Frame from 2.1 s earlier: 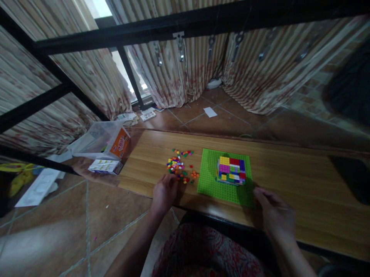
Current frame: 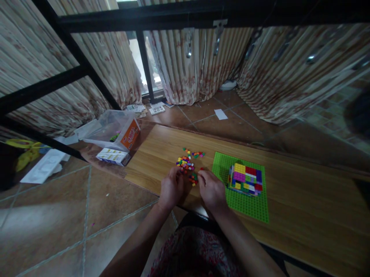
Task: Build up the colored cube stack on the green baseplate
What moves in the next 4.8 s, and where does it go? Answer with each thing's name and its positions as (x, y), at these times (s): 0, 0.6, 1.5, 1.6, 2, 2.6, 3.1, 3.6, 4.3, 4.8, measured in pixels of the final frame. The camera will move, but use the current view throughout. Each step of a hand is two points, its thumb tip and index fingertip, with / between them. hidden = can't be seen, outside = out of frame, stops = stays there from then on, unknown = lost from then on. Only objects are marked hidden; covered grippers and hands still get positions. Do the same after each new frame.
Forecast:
small orange brick: hidden hidden (206, 176) (224, 185) (259, 186) (258, 183) stops
left hand: (181, 176)/(183, 170) (180, 159)/(185, 158) (181, 161)/(182, 158) (181, 161)/(181, 157) (237, 200)/(240, 187) (251, 202)/(253, 183) (251, 205)/(252, 184) (237, 208)/(238, 191) (189, 181)/(191, 179) (197, 180)/(198, 180)
right hand: (200, 176)/(196, 176) (186, 158)/(184, 158) (207, 177)/(203, 177) (225, 187)/(221, 184) (262, 190)/(257, 186) (263, 186)/(261, 186) (258, 181)/(258, 181) (263, 187)/(260, 184) (274, 203)/(270, 201) (273, 203)/(267, 201)

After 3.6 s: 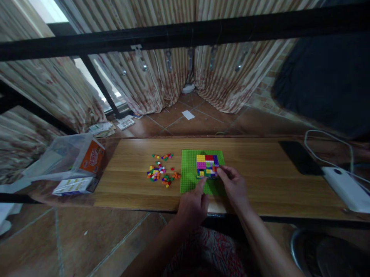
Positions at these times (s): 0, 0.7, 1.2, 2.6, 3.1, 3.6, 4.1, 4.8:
left hand: (205, 194)/(204, 179) (163, 186)/(164, 183) (168, 182)/(169, 182) (197, 171)/(199, 172) (203, 172)/(197, 170) (205, 170)/(198, 168) (206, 169)/(198, 168) (163, 163)/(166, 162)
right hand: (218, 169)/(219, 167) (231, 180)/(230, 178) (230, 180)/(228, 179) (229, 180)/(226, 180) (229, 180)/(226, 180) (228, 181)/(225, 180) (227, 182)/(224, 181) (226, 183)/(224, 181)

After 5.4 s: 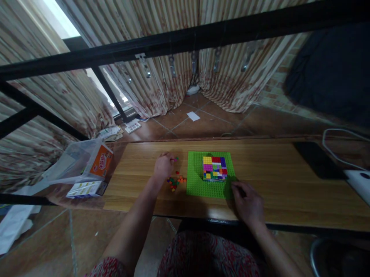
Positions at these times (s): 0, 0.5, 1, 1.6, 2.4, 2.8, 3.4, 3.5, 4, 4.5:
small purple brick: hidden (205, 171) (218, 170) hidden hidden hidden hidden hidden hidden hidden
small pink brick: hidden hidden hidden hidden hidden hidden (194, 166) (208, 170) hidden hidden
left hand: (172, 161)/(176, 162) (202, 171)/(204, 172) (217, 171)/(219, 171) (219, 171)/(220, 173) (184, 167)/(188, 163) unknown

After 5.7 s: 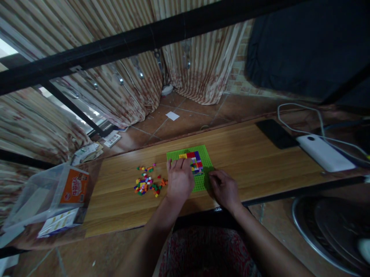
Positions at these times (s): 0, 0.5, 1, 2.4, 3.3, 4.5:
small white brick: hidden hidden hidden hidden (147, 189) (192, 165)
left hand: (189, 169)/(192, 162) (202, 181)/(197, 165) (202, 181)/(197, 166) (137, 197)/(140, 187) stops
right hand: (212, 177)/(208, 176) (212, 177)/(209, 177) (211, 178)/(210, 177) (155, 186)/(152, 187) (150, 187)/(151, 189) (193, 164)/(192, 169)

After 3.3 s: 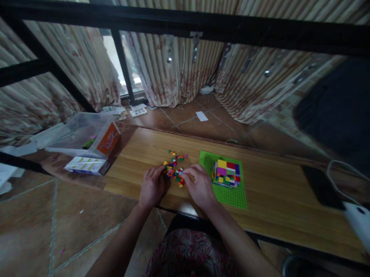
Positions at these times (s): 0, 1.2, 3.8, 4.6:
small white brick: (181, 174) (233, 174) hidden hidden
right hand: (186, 174)/(184, 176) (235, 174)/(231, 178) (210, 224)/(205, 226) (184, 183)/(184, 183)

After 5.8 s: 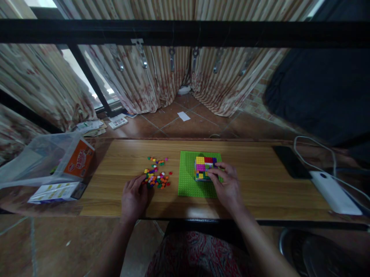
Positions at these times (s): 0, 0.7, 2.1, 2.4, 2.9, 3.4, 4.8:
left hand: (146, 184)/(147, 177) (145, 184)/(147, 177) (206, 174)/(208, 173) (206, 171)/(209, 173) (207, 176)/(210, 175) (203, 182)/(208, 173) (166, 184)/(167, 180)
right hand: (211, 173)/(208, 173) (210, 170)/(211, 172) (234, 186)/(230, 185) (233, 186)/(229, 186) (232, 187)/(228, 186) (230, 187)/(227, 187) (228, 189)/(227, 188)

